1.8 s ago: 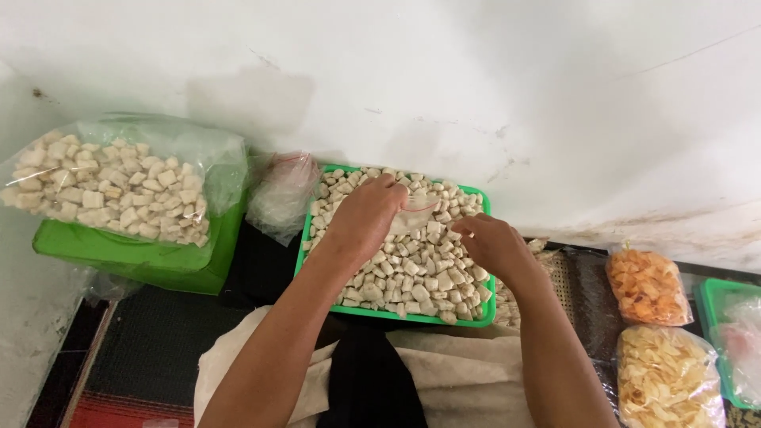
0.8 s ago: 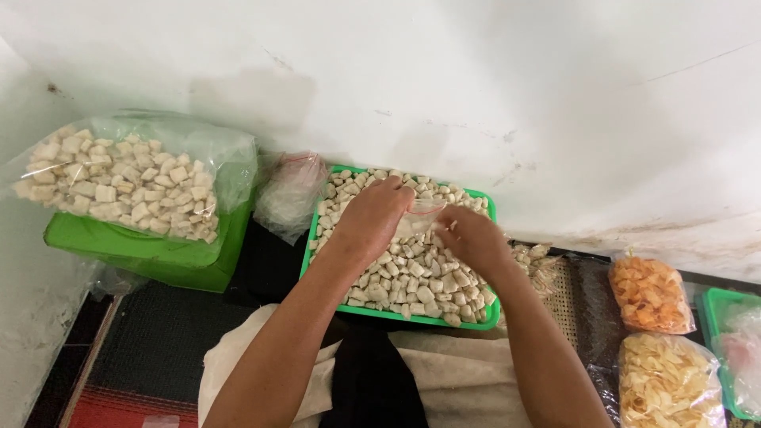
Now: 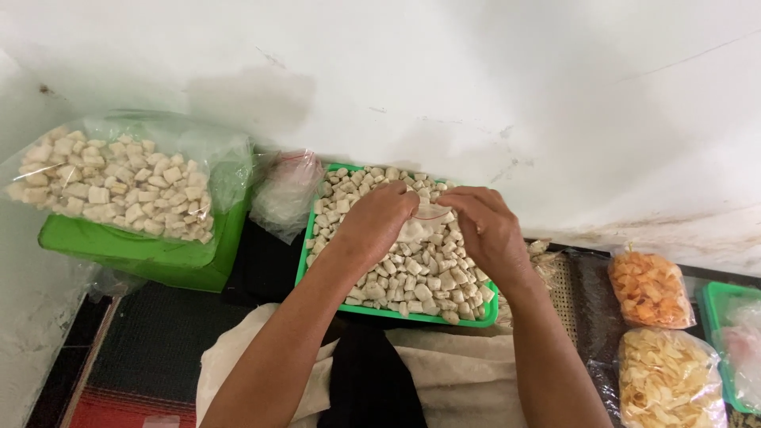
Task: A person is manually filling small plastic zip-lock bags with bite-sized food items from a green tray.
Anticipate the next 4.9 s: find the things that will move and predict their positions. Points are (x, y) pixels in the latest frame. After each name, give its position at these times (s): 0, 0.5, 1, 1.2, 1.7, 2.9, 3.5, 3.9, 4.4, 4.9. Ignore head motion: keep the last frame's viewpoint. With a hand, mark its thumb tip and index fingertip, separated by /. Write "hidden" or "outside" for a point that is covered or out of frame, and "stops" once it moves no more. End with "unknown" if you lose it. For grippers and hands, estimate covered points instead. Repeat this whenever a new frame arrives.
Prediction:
right hand: (458, 206)/(440, 202) (465, 226)/(457, 218) (450, 239)/(456, 233) (450, 236)/(453, 232) (463, 203)/(466, 195) (459, 229)/(434, 232) (445, 246)/(447, 234) (448, 244)/(446, 237) (455, 210)/(458, 195) (453, 208)/(432, 205)

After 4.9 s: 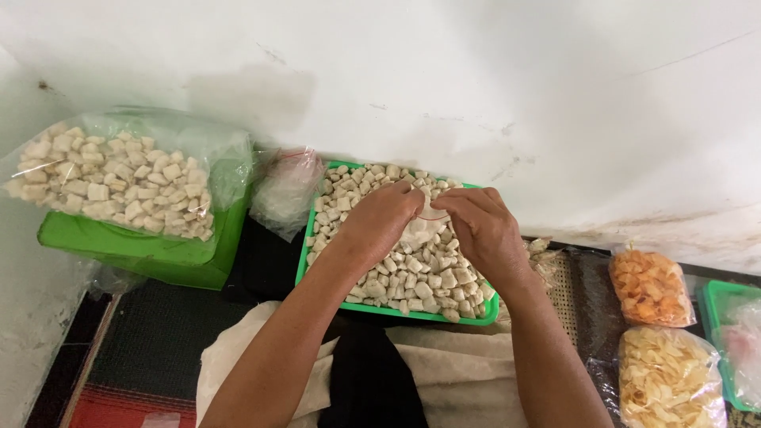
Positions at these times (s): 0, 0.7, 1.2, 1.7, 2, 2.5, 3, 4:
right hand: (454, 205)/(433, 201) (441, 244)/(439, 234) (440, 245)/(438, 233) (442, 210)/(446, 194) (439, 214)/(437, 202) (452, 203)/(443, 195) (451, 218)/(442, 195) (442, 240)/(438, 192)

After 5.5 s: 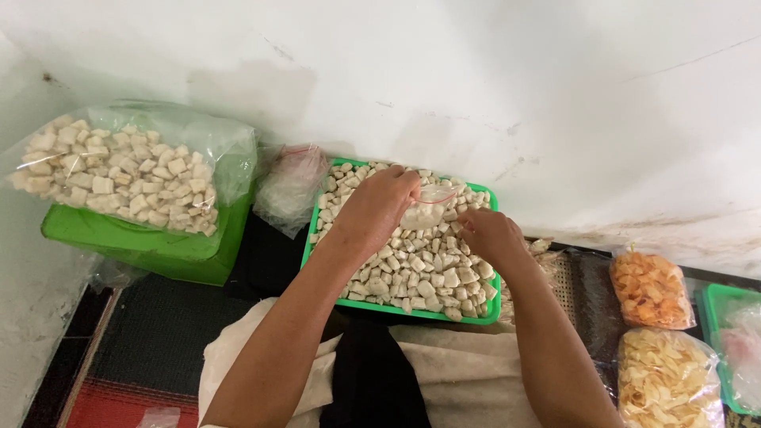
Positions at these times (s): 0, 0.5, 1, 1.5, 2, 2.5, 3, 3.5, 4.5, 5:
small clear zip-lock bag with red seal: (427, 208) (428, 212) (430, 224) (425, 230) (425, 230) (429, 214) (426, 214) (425, 215) (429, 224) (427, 228)
left hand: (414, 198)/(408, 202) (413, 201)/(409, 204) (416, 213)/(417, 214) (416, 215)/(419, 215) (416, 218)/(419, 216) (413, 203)/(409, 206) (412, 201)/(407, 206) (409, 201)/(406, 207) (413, 213)/(415, 213) (413, 211)/(414, 211)
right hand: (464, 235)/(462, 226) (457, 237)/(458, 231) (457, 206)/(461, 193) (444, 215)/(436, 212) (462, 219)/(436, 221) (491, 207)/(473, 199) (462, 225)/(459, 214) (459, 226)/(459, 216) (466, 208)/(441, 206) (471, 219)/(428, 206)

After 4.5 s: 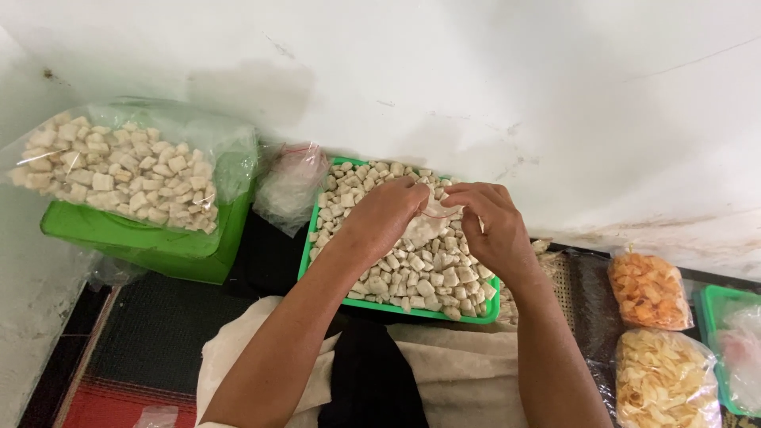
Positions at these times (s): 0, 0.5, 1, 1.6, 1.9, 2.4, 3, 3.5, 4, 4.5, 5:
right hand: (468, 207)/(443, 205) (472, 218)/(429, 205) (492, 228)/(490, 218) (483, 232)/(487, 223) (477, 234)/(475, 222) (464, 241)/(458, 225) (465, 203)/(460, 186) (452, 214)/(444, 209) (468, 213)/(441, 211) (452, 234)/(439, 214) (448, 236)/(439, 212)

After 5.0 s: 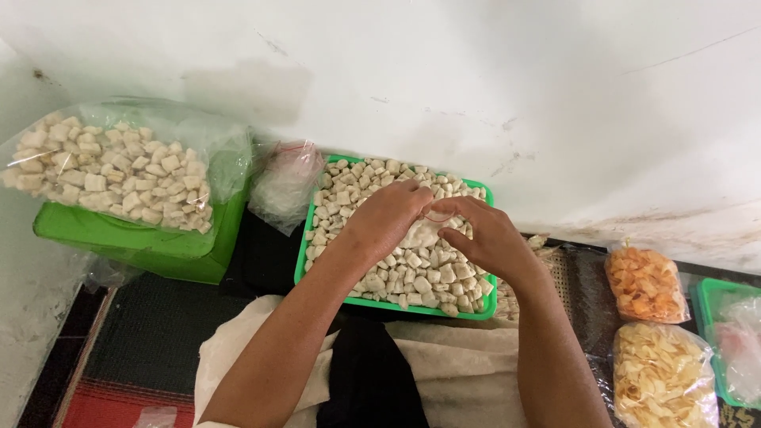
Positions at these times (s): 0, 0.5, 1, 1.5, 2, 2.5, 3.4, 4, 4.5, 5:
right hand: (445, 233)/(435, 209) (473, 213)/(459, 192) (478, 248)/(468, 238) (480, 251)/(471, 243) (474, 254)/(470, 239) (477, 244)/(470, 239) (470, 248)/(469, 238) (469, 228)/(474, 223) (471, 212)/(468, 201) (460, 213)/(451, 209)

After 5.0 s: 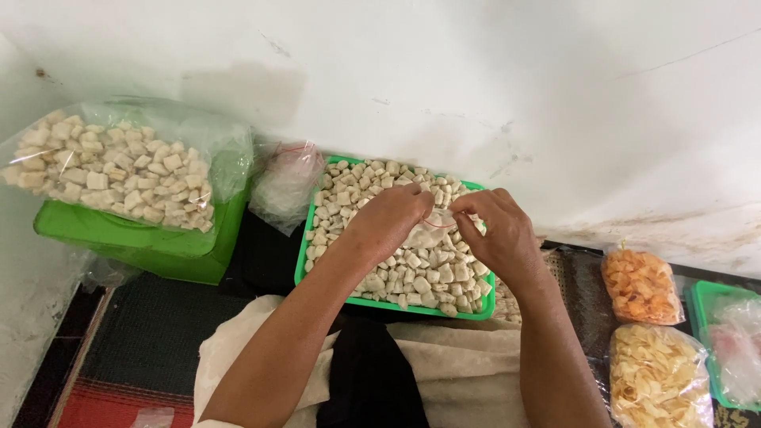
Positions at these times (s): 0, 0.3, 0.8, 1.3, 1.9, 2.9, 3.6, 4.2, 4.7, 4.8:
right hand: (460, 213)/(451, 209) (455, 219)/(446, 217) (469, 223)/(445, 219) (461, 229)/(433, 221) (491, 242)/(484, 240) (479, 251)/(479, 248) (469, 252)/(472, 247) (462, 216)/(459, 204) (449, 220)/(448, 211) (448, 223)/(446, 214)

